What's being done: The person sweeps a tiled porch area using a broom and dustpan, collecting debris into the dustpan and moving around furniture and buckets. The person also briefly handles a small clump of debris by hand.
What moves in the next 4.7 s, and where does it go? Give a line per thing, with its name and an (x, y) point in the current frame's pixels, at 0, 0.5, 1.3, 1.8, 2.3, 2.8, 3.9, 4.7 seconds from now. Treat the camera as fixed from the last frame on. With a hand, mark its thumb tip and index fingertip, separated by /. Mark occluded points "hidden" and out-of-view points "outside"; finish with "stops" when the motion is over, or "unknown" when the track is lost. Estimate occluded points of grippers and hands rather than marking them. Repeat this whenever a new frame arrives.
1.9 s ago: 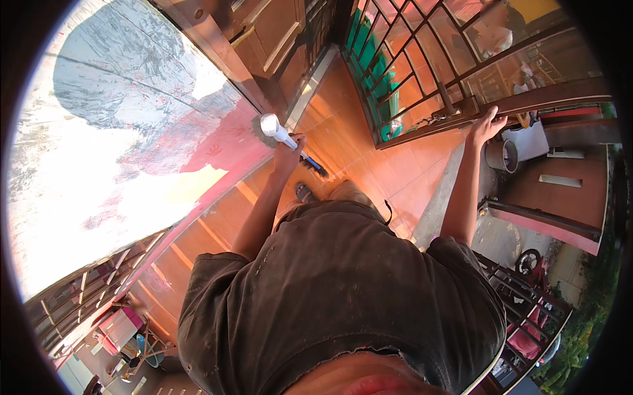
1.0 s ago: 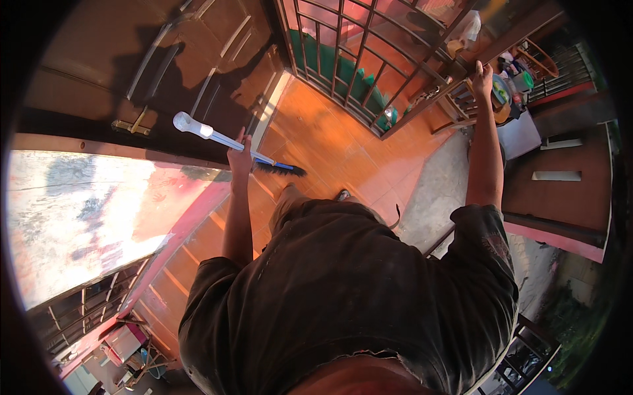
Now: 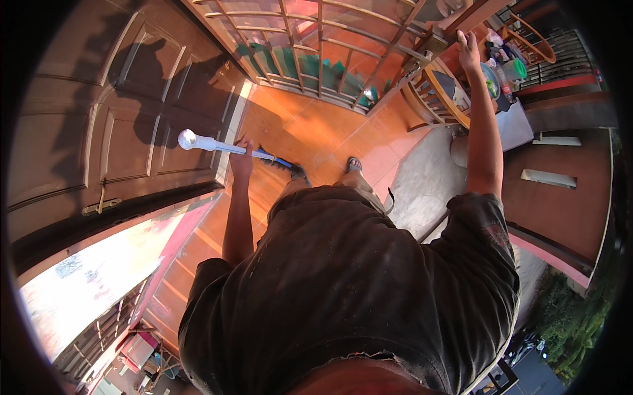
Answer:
blue broom with white handle: (250, 153) (277, 147) (307, 130) (312, 130) (263, 98) (246, 134) (245, 148) (238, 167)
brown barred screen door: (326, 41) (316, 38) (330, 12) stops
left hand: (251, 142)/(247, 135) (273, 134)/(268, 128) (317, 129)/(314, 120) (327, 135)/(322, 118) (252, 170)/(248, 166) (246, 177)/(242, 176) (215, 236)/(212, 235) (222, 270)/(220, 267)
right hand: (459, 32)/(460, 29) (450, 16)/(452, 14) (372, 72)/(366, 79) (339, 129)/(340, 131) (273, 105)/(273, 105) (258, 126)/(256, 129) (256, 148)/(255, 147) (255, 173)/(255, 173)

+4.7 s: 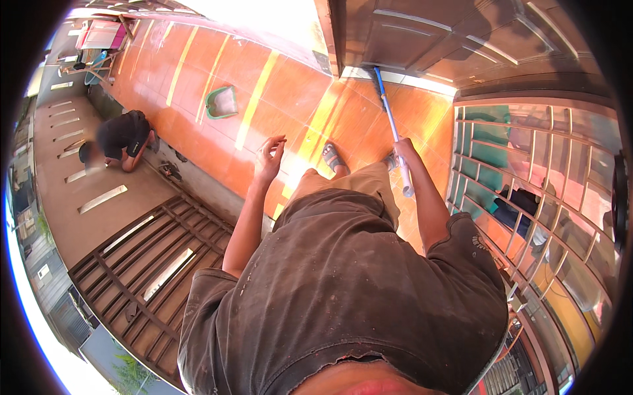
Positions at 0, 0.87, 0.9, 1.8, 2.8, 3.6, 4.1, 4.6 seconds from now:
blue broom with white handle: (392, 122) (395, 129) (391, 126) (427, 167) (464, 145) (452, 153) (427, 135) (469, 142)
right hand: (390, 145)/(388, 143) (389, 144)/(388, 146) (383, 138)/(382, 140) (423, 184)/(424, 185) (458, 161)/(457, 159) (457, 175)/(456, 172) (434, 152)/(428, 148) (465, 159)/(467, 158)

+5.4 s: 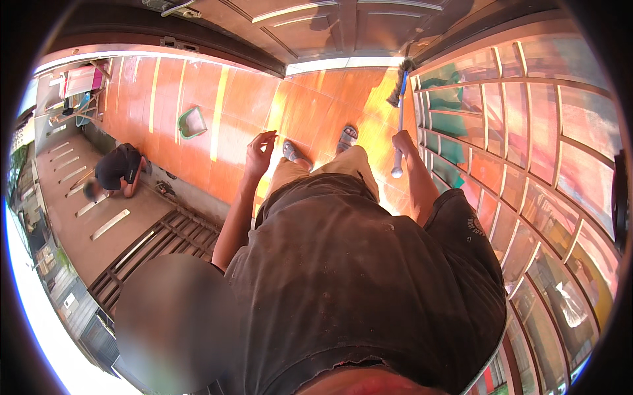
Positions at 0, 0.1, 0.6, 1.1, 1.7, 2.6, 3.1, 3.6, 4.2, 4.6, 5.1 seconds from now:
blue broom with white handle: (401, 119) (393, 129) (411, 112) (404, 125) (306, 130) (318, 147) (349, 177) (364, 204) (381, 179) (352, 188) (368, 130)
left hand: (272, 138)/(274, 132) (269, 139)/(271, 132) (277, 138)/(280, 132) (271, 145)/(272, 139) (260, 159)/(261, 152) (222, 163)/(224, 157) (253, 142)/(258, 137) (322, 120)/(328, 115) (372, 104)/(377, 101) (372, 75)/(380, 76) (366, 63)/(372, 63)
right hand: (396, 139)/(397, 141) (394, 148)/(394, 148) (405, 130)/(404, 130) (406, 143)/(405, 143) (314, 145)/(318, 145) (320, 167)/(320, 164) (341, 193)/(343, 194) (348, 217)/(347, 219) (356, 215)/(357, 209) (332, 198)/(329, 197) (368, 138)/(366, 141)

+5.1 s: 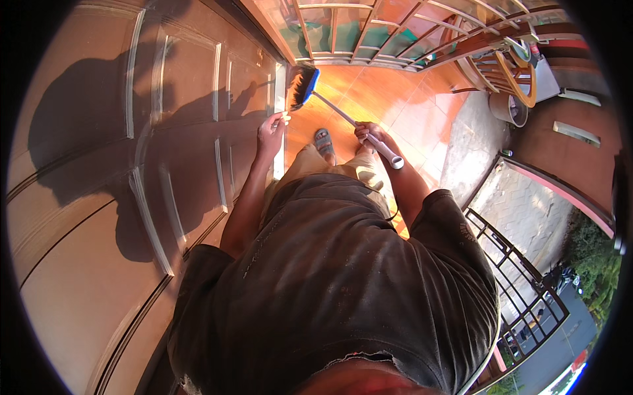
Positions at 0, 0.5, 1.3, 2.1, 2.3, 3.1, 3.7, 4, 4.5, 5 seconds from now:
blue broom with white handle: (351, 121) (365, 128) (401, 123) (437, 123) (445, 140) (455, 165) (454, 162) (445, 139) (444, 134) (433, 151)
left hand: (283, 119)/(284, 113) (283, 121)/(285, 116) (313, 113)/(317, 107) (348, 108)/(348, 103) (356, 107)/(355, 102) (365, 101)/(365, 96) (355, 97)/(356, 92) (359, 99)/(360, 95) (349, 100)/(349, 95) (336, 104)/(337, 98)
right hand: (359, 123)/(362, 126) (372, 139)/(376, 142) (404, 130)/(410, 133) (434, 136)/(435, 135) (440, 154)/(441, 155) (456, 192)/(454, 182) (455, 179)/(452, 173) (450, 158)/(451, 155) (449, 152)/(448, 147) (440, 165)/(436, 161)

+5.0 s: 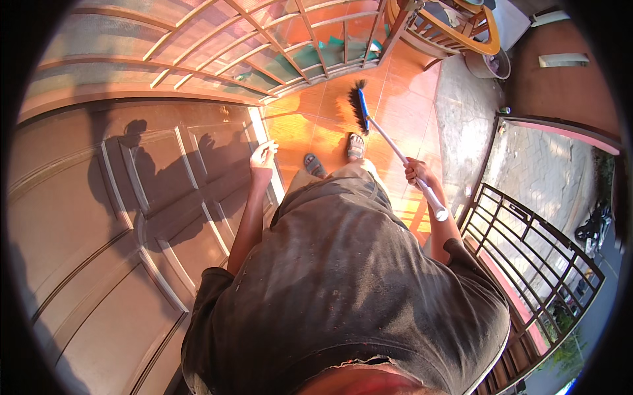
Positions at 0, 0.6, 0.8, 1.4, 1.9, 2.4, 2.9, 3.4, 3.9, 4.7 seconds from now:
blue broom with white handle: (396, 150) (415, 136) (395, 139) (406, 163) (349, 164) (359, 163) (377, 163) (357, 146) (331, 148) (306, 118)
left hand: (273, 148)/(274, 141) (271, 150)/(272, 143) (272, 148)/(274, 142) (267, 147)/(270, 141) (296, 136)/(299, 131) (265, 148)/(268, 141) (251, 151)/(254, 145) (246, 153)/(249, 147) (240, 160)/(243, 153) (236, 188)/(237, 183)
right hand: (406, 163)/(402, 159) (414, 155)/(415, 153) (407, 156)/(405, 148) (416, 185)/(414, 182) (368, 184)/(361, 186) (384, 200)/(384, 206) (395, 208)/(401, 219) (392, 190)/(391, 175) (370, 164)/(366, 154) (337, 120)/(335, 115)

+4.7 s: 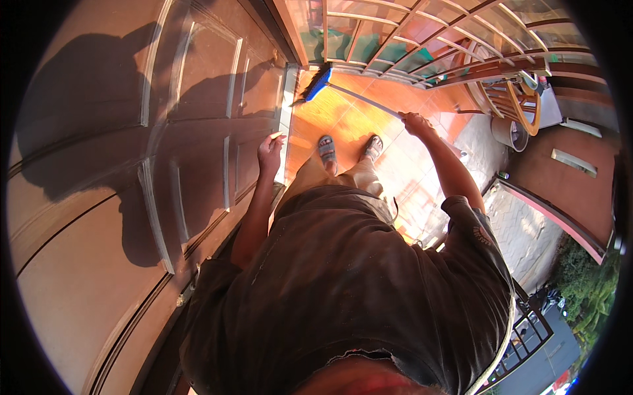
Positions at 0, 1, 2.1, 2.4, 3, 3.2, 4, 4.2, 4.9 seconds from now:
blue broom with white handle: (374, 104) (390, 106) (421, 150) (426, 185) (458, 198) (462, 204) (463, 202) (472, 210) (463, 199)
brown barred screen door: (410, 25) (410, 25) (410, 25) (410, 25) (413, 3) (408, 6) (478, 90) (496, 101) (378, 180)
left hand: (281, 137)/(282, 132) (275, 160)/(276, 158) (289, 139)/(291, 135) (357, 85)/(359, 79) (540, 76)/(538, 60) (519, 82)/(519, 63) (483, 162)/(493, 152) (478, 186)/(488, 179) (367, 261)/(365, 251)
right hand: (404, 121)/(402, 116) (408, 115)/(409, 118) (437, 177)/(438, 175) (423, 218)/(425, 221) (450, 220)/(448, 221) (454, 221)/(452, 221) (462, 218)/(461, 219) (466, 222)/(468, 224) (457, 212)/(458, 212)

